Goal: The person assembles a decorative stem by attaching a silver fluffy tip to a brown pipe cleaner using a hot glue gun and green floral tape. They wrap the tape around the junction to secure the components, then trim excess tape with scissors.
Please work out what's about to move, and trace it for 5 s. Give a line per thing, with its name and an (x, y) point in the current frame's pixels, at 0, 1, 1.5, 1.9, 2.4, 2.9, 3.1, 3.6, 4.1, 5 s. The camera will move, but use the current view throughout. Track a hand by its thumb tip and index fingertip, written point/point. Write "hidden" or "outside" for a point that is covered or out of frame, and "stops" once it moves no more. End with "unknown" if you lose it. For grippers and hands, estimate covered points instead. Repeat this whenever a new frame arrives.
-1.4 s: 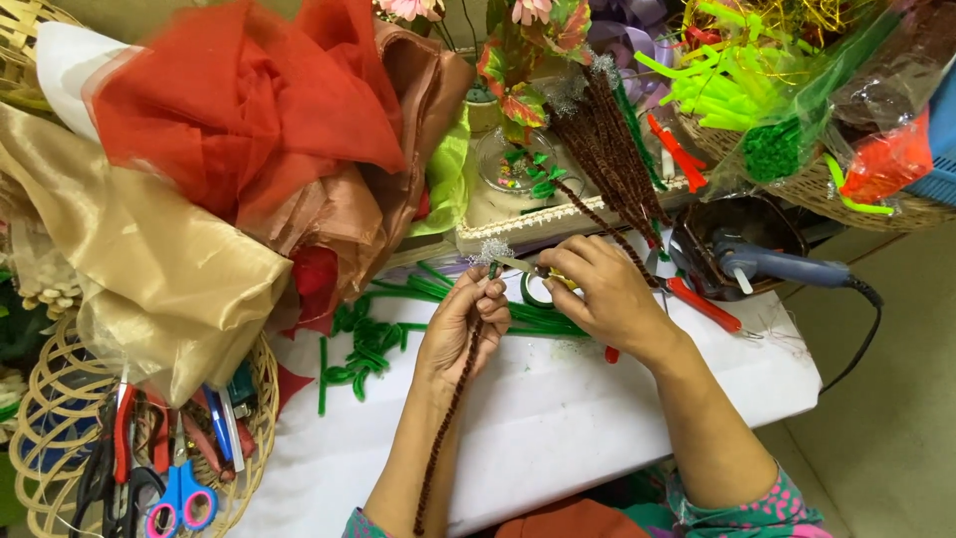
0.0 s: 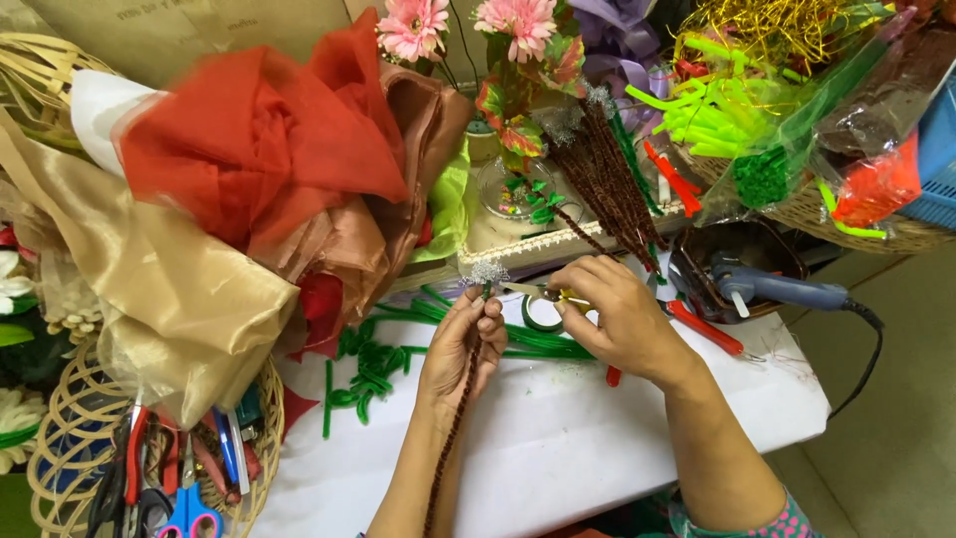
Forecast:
brown pipe cleaner stem with silver fluffy tip: (462, 407) (485, 396) (483, 386) (483, 382) (475, 380) (467, 381) (466, 381) (471, 379) (511, 395) (552, 367)
small yellow-handled scissors: (553, 294) (548, 299) (547, 302) (536, 338) (541, 313) (546, 307) (540, 316) (515, 372) (534, 383) (534, 383)
left hand: (484, 306)/(486, 290) (498, 304)/(505, 298) (475, 297)/(484, 289) (460, 294)/(462, 287) (452, 285)/(458, 287) (443, 284)/(447, 285) (441, 284)/(448, 284) (448, 287)/(445, 289) (506, 293)/(494, 295) (510, 291)/(520, 268)
right hand: (560, 302)/(546, 288) (558, 305)/(545, 291) (558, 310)/(546, 297) (538, 347)/(537, 337) (548, 325)/(543, 309) (553, 321)/(547, 306) (547, 335)/(540, 319) (512, 372)/(514, 366) (503, 362)/(502, 348) (534, 326)/(523, 336)

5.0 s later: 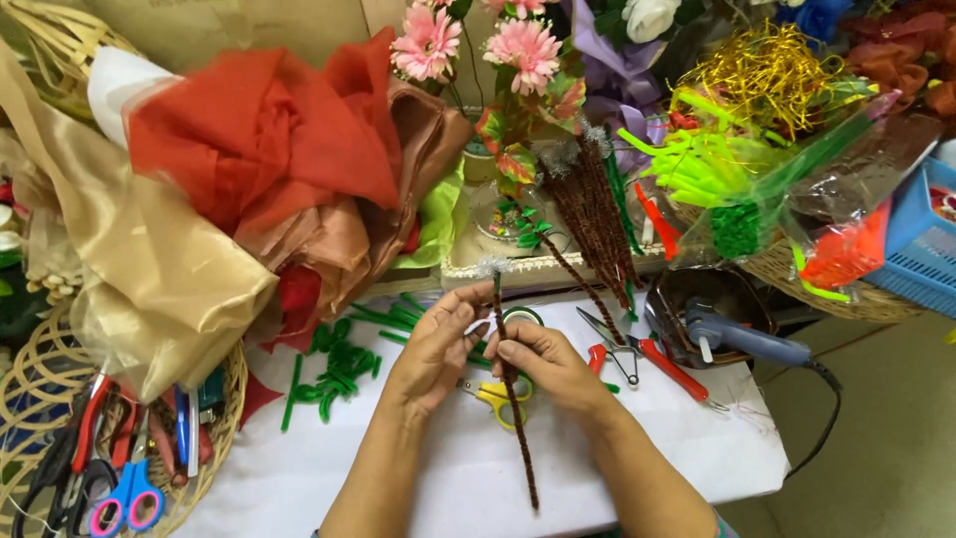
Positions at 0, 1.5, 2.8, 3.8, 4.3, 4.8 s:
brown pipe cleaner stem with silver fluffy tip: (509, 386) (508, 391) (521, 385) (506, 348) (527, 328) (534, 326)
left hand: (477, 305)/(492, 285) (463, 301)/(477, 291) (478, 298)/(493, 285) (451, 288)/(494, 279) (478, 308)/(484, 296) (478, 372)/(483, 347)
right hand: (498, 343)/(486, 351) (493, 346)/(483, 346) (506, 337)/(495, 337) (497, 348)/(486, 349) (520, 320)/(505, 320) (525, 318)/(504, 311)

